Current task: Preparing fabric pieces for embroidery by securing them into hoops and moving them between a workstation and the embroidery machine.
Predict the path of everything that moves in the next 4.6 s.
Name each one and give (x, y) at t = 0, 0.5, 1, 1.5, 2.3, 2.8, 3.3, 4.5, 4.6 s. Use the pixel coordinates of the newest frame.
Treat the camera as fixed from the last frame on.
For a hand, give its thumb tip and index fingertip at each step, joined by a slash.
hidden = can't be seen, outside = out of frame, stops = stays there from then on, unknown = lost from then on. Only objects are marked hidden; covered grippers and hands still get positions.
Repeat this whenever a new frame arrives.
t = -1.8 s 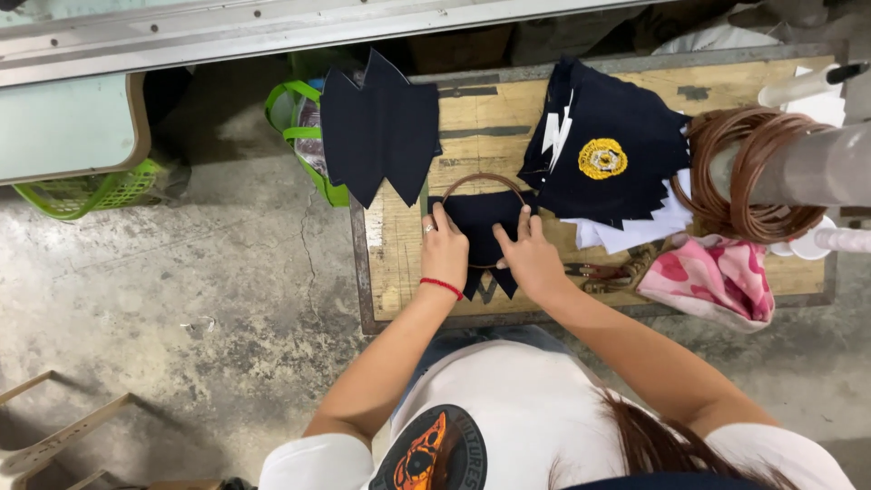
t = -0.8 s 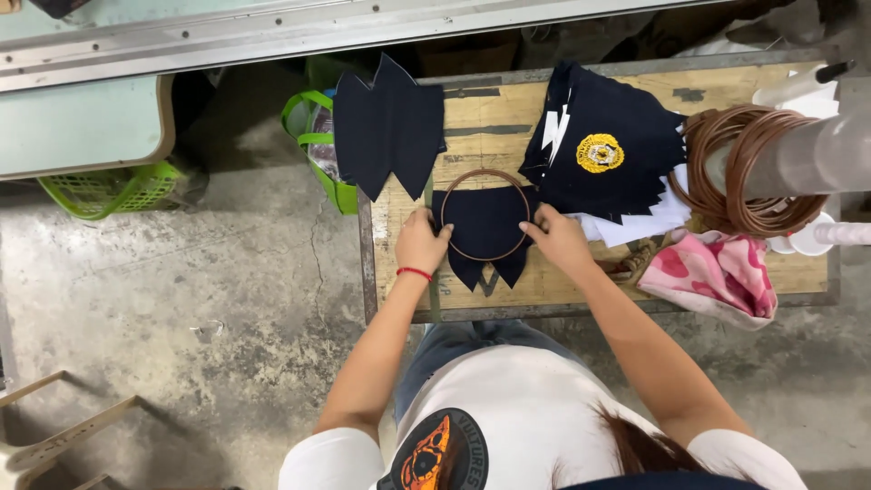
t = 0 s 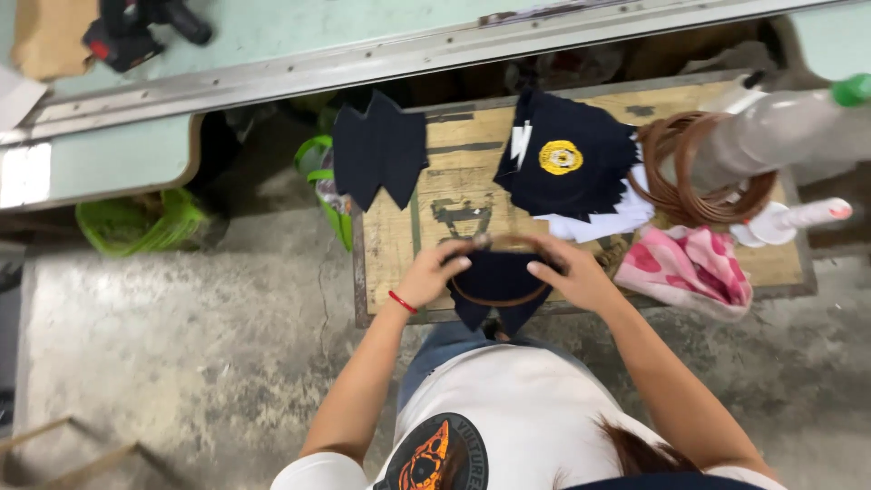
navy fabric piece in brown hoop: (499, 276) (509, 306) (532, 331) (678, 449) outside outside hidden hidden hidden
brown outer embroidery hoop: hidden hidden hidden hidden hidden hidden hidden (645, 138) (470, 189)
brown inner embroidery hoop: hidden hidden hidden hidden hidden hidden hidden (660, 144) (483, 197)
left hand: (468, 260)/(475, 245) (498, 278)/(507, 271) (524, 296)/(530, 287) (669, 402)/(660, 401) outside outside (652, 480)/(670, 459) (394, 246)/(397, 231) (410, 241)/(413, 227)
right hand: (529, 265)/(525, 235) (520, 290)/(521, 278) (554, 335)/(573, 316) outside outside outside outside (656, 204)/(639, 176) (548, 212)/(527, 209)

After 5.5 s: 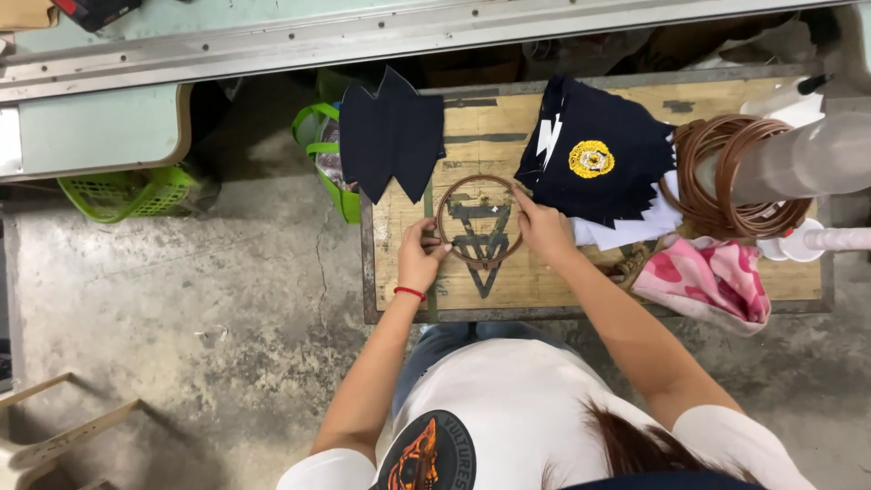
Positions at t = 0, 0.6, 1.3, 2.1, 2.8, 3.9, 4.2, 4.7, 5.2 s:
brown inner embroidery hoop: (479, 219) (480, 217) (627, 227) stops
navy fabric piece: (391, 135) (391, 135) (387, 128) (490, 238) stops
left hand: (450, 246)/(434, 218) (449, 245)/(435, 216) (435, 166)/(420, 143) (444, 235)/(439, 236) (444, 246)/(442, 230) (445, 240)/(444, 220) (482, 238)/(489, 214) (481, 241)/(488, 216) (481, 245)/(488, 218)
right hand: (521, 216)/(512, 187) (521, 234)/(525, 193) (642, 250)/(668, 221) (527, 216)/(532, 208) (523, 233)/(531, 188) (526, 237)/(533, 195) stops

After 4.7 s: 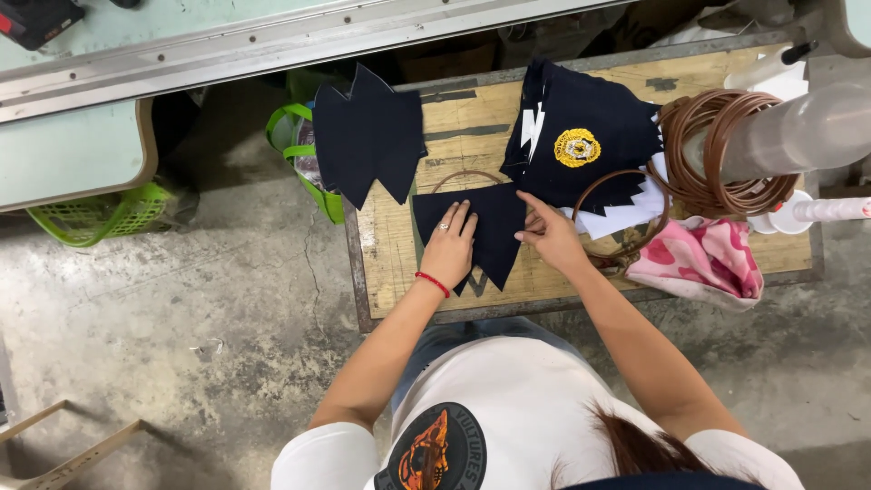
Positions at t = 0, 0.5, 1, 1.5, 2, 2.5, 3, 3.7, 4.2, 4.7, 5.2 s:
brown inner embroidery hoop: (621, 214) (621, 214) (621, 214) (601, 203) (467, 219) stops
left hand: (471, 241)/(475, 215) (471, 244)/(476, 217) (475, 245)/(475, 217) (479, 240)/(481, 210) (427, 224)/(422, 204) (432, 229)/(426, 201) (452, 262)/(428, 200) (451, 263)/(428, 201) (451, 263)/(430, 200) (451, 262)/(430, 199) (467, 204)/(466, 190)
right hand: (516, 236)/(521, 193) (518, 237)/(522, 195) (542, 230)/(556, 206) (560, 245)/(562, 242) (496, 255)/(484, 254) (501, 240)/(499, 203) (484, 259)/(494, 210) (491, 259)/(488, 214) (491, 254)/(486, 216) (491, 256)/(491, 221) (478, 197)/(478, 189)

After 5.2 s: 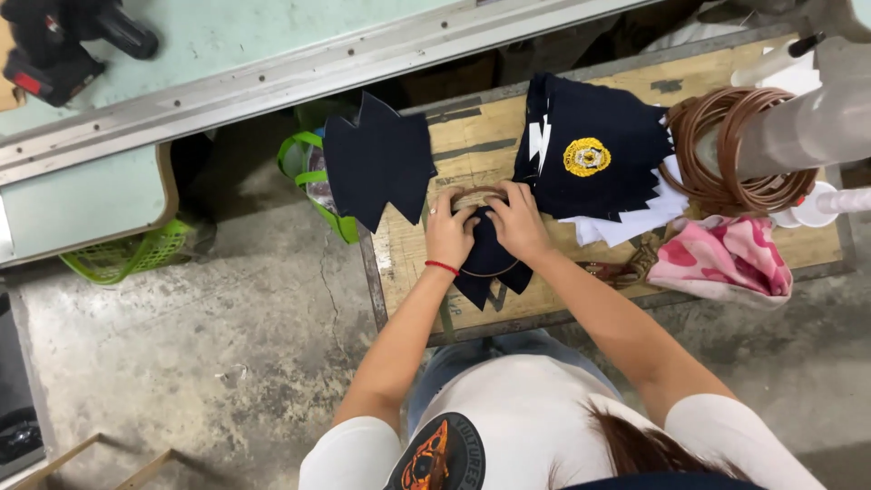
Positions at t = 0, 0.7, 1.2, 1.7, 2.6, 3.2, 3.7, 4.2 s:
brown outer embroidery hoop: (483, 231) (482, 230) (480, 234) (481, 233) (482, 231) (481, 239) (645, 352) outside
brown inner embroidery hoop: (483, 231) (482, 230) (480, 234) (481, 233) (482, 231) (481, 239) (647, 354) outside
navy fabric piece: (486, 248) (483, 245) (482, 247) (483, 247) (484, 246) (481, 253) (648, 366) outside
small thread snips: (608, 269) (608, 269) (608, 269) (608, 269) (608, 269) (594, 278) (724, 371) hidden
left hand: (477, 219)/(475, 206) (473, 211)/(466, 210) (464, 211)/(466, 194) (462, 216)/(466, 191) (465, 215)/(463, 186) (451, 258)/(432, 253) unknown
right hand: (487, 212)/(487, 204) (483, 207)/(487, 206) (485, 207)/(480, 192) (485, 212)/(471, 189) (487, 208)/(470, 188) (588, 285)/(600, 259) (678, 354)/(702, 322) outside

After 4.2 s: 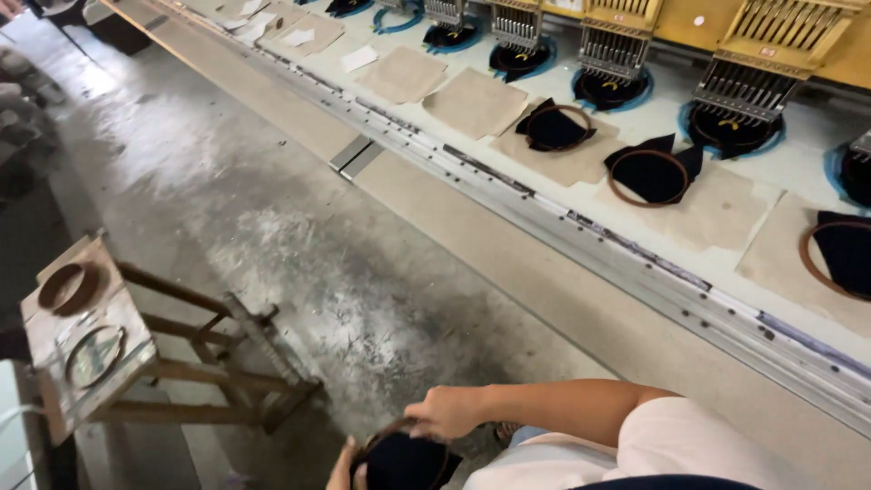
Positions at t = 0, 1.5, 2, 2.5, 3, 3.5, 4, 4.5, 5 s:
left hand: (368, 445)/(348, 424) outside outside outside outside outside outside outside outside
right hand: (413, 431)/(417, 424) outside outside outside outside outside outside outside outside

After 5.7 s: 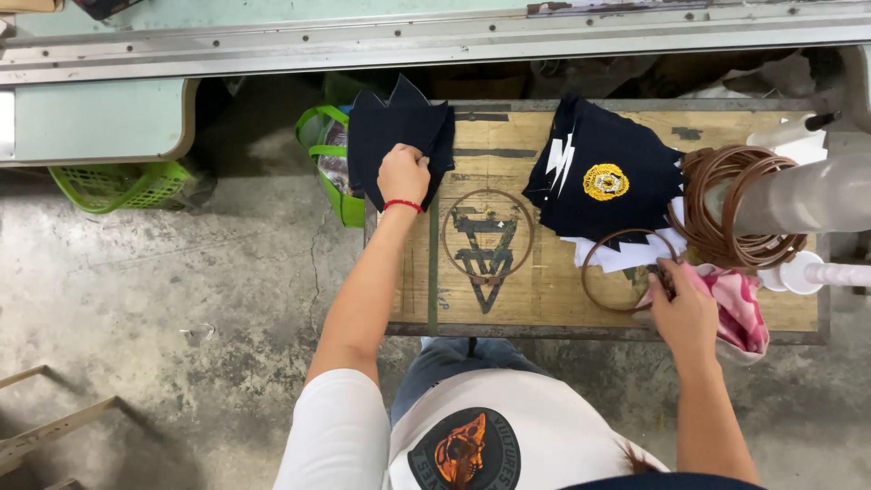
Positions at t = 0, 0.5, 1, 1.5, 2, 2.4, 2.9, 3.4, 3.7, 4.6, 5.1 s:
brown inner embroidery hoop: (630, 271) (630, 269) (631, 268) (631, 268) (631, 268) (631, 268) (631, 268) (631, 268) (631, 268) (630, 272) (536, 246)
navy fabric piece: (400, 140) (416, 155) (484, 232) (483, 234) (487, 245) (488, 245) (487, 247) stops
small thread snips: (666, 280) (621, 283) (548, 267) (533, 272) (535, 290) (535, 290) (533, 292) (532, 293) (533, 293) (598, 287) hidden
left hand: (422, 156)/(423, 164) (459, 180)/(451, 188) (448, 246)/(440, 218) (450, 253)/(444, 227) (452, 265)/(447, 239) (452, 266)/(448, 239) (453, 267)/(449, 239) (492, 259)/(498, 236) (489, 258)/(497, 237) (488, 264)/(504, 226) (463, 230)/(469, 214)
right hand: (655, 279)/(660, 260) (603, 274)/(596, 271) (530, 267)/(535, 268) (510, 275)/(516, 278) (517, 292)/(522, 298) (518, 294)/(524, 301) (517, 297)/(525, 305) (519, 295)/(527, 305) (519, 296)/(526, 306) (576, 298)/(599, 281) (554, 301)/(533, 290)

